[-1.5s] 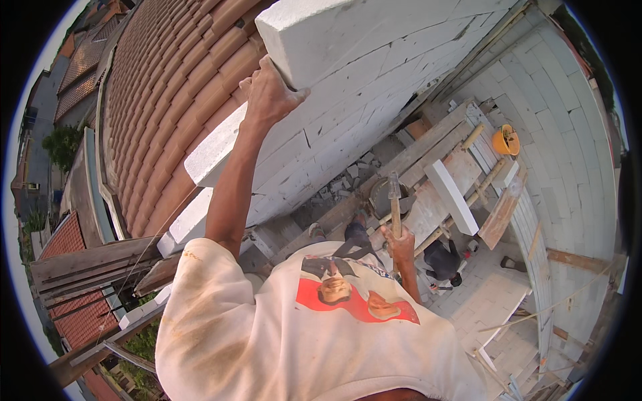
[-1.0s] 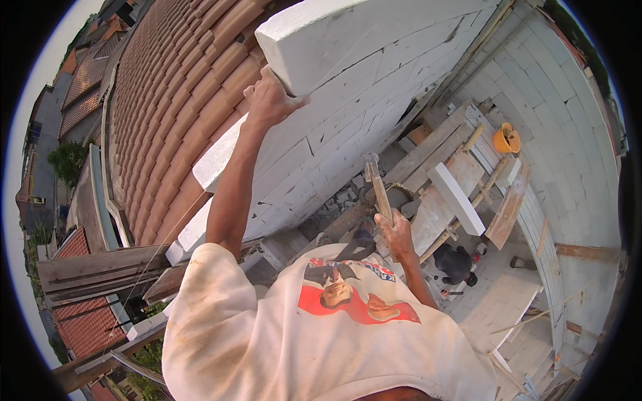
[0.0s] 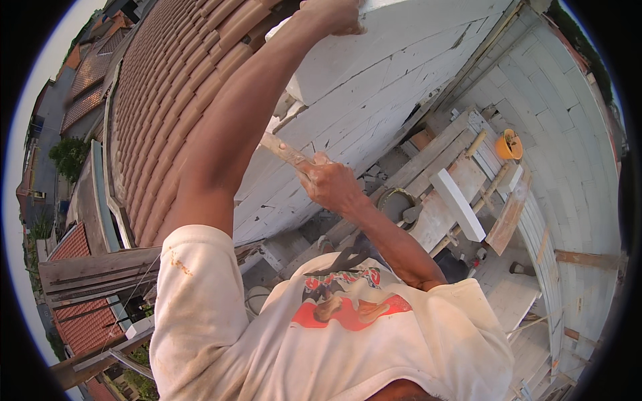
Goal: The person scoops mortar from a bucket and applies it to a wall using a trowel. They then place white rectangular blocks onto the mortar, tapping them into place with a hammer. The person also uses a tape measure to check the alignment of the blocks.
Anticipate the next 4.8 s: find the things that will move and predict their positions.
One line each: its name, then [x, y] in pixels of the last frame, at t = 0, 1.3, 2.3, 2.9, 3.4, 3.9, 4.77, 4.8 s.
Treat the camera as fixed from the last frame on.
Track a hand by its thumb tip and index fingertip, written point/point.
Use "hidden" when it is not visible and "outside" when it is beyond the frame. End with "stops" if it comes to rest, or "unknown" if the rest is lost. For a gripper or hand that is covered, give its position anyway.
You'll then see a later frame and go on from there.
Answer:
claw hammer with wooden handle: [283, 150] [470, 5] outside outside outside [434, 182] hidden hidden
left hand: [360, 29]/[353, 14] [386, 18]/outside [376, 18]/outside [377, 19]/outside [371, 18]/[369, 0] [316, 106]/[271, 73] [346, 176]/[334, 153] [347, 192]/[339, 168]
right hand: [302, 176]/[296, 160] [476, 26]/[486, 8] [475, 0]/outside [467, 4]/outside [473, 6]/outside [421, 194]/[424, 198] [414, 245]/[417, 246] [414, 246]/[416, 246]

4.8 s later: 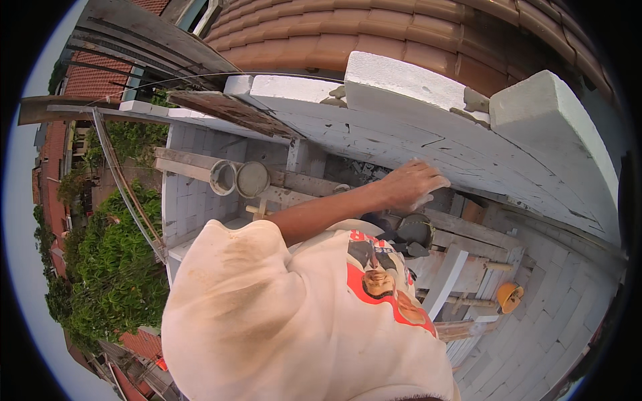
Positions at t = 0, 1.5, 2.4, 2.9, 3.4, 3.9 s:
yellow and black tape measure: hidden [381, 258] [373, 260] [371, 273] [369, 228] [322, 191]
left hand: [428, 203]/[446, 184] [309, 206]/[316, 184] [311, 206]/[320, 187] [325, 212]/[334, 196] [358, 220]/[353, 216] [320, 188]/[316, 184]
right hand: [396, 274]/[396, 276] [355, 246]/[367, 243] [368, 256]/[370, 267] [358, 268]/[361, 275] [353, 227]/[362, 223] [319, 206]/[332, 177]

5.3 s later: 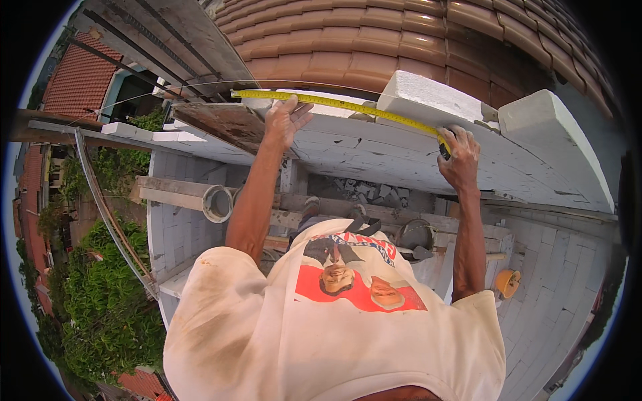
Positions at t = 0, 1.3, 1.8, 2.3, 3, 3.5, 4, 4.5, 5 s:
yellow and black tape measure: [444, 146] [462, 119] [460, 118] [458, 115] [456, 117] [457, 118] [529, 167] [525, 162] [522, 160]
left hand: [294, 97]/[297, 97] [381, 73]/[382, 67] [393, 89]/[392, 82] [388, 81]/[389, 79] [384, 82]/[382, 81] [381, 82]/[380, 81] [372, 78]/[372, 78] stops
right hand: [446, 154]/[442, 130] [462, 122]/[456, 102] [463, 127]/[457, 103] [460, 123]/[454, 100] [459, 122]/[452, 101] [461, 124]/[454, 101] [526, 166]/[530, 149] [524, 161]/[526, 145] [521, 157]/[525, 144]

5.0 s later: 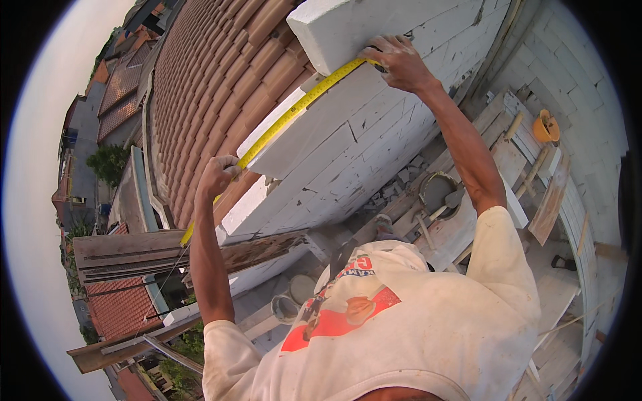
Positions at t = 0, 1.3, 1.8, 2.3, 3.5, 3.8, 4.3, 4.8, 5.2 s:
yellow and black tape measure: [379, 65] [383, 286] [398, 270] [405, 273] [409, 268] stops
mortar trowel with wooden handle: [451, 200] [451, 200] [451, 200] [451, 200] [446, 203] [448, 196] [440, 202] [381, 217] [253, 233]
left hand: [236, 168]/[238, 169] [323, 279]/[326, 264] [325, 276]/[319, 260] [323, 274]/[319, 258] [334, 279]/[326, 268] [335, 279]/[326, 268] [335, 278]/[331, 265] [327, 287]/[322, 278] [313, 290]/[310, 287]
right hand: [381, 63]/[365, 53] [378, 284]/[387, 279] [394, 271]/[401, 273] [406, 279]/[410, 274] [443, 219]/[448, 222] [448, 211]/[449, 214] [436, 221]/[440, 222] [394, 242]/[400, 237] [287, 241]/[291, 233]

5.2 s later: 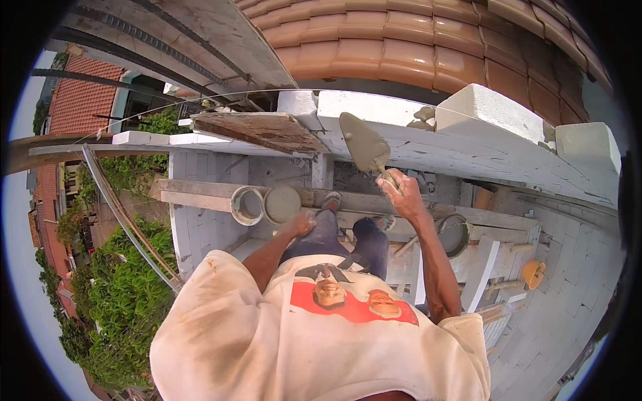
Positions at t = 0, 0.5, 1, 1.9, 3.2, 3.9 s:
mortar trowel with wooden handle: [366, 146] [338, 101] [340, 115] [386, 186] [445, 243] [399, 141]
left hand: [315, 224]/[311, 217] [289, 229]/[288, 231] [295, 212]/[292, 212] [312, 222]/[305, 219] [319, 238]/[310, 213] [313, 215]/[311, 215]
right hand: [380, 183]/[384, 175] [375, 125]/[376, 116] [356, 157]/[359, 134] [381, 222]/[389, 215] [435, 253]/[436, 256] [416, 176]/[418, 168]

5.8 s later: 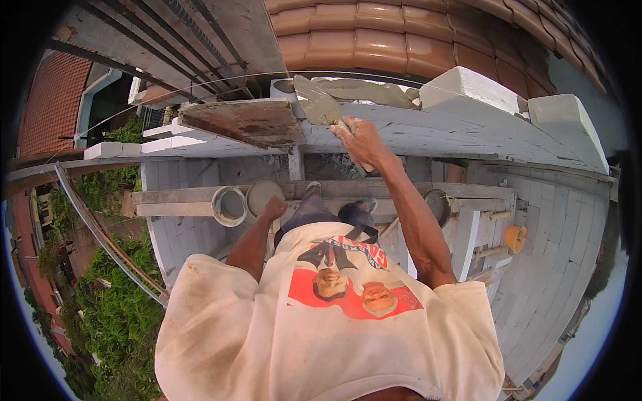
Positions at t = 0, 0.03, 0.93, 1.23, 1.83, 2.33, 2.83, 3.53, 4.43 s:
mortar trowel with wooden handle: [319, 103] [317, 103] [408, 124] [409, 163] [435, 222] [423, 222] [427, 191] [434, 106] [421, 221]
left hand: [287, 205]/[281, 208] [286, 206]/[280, 208] [290, 198]/[287, 199] [309, 197]/[301, 191] [324, 227]/[306, 198] [322, 225]/[308, 199] [320, 217]/[323, 202] [292, 209]/[287, 211] [314, 208]/[305, 196]
right hand: [335, 128]/[343, 135] [332, 126]/[341, 131] [401, 149]/[401, 157] [402, 188]/[403, 189] [429, 229]/[428, 231] [420, 224]/[421, 227] [421, 212]/[424, 213] [447, 130]/[440, 137] [412, 230]/[413, 233]

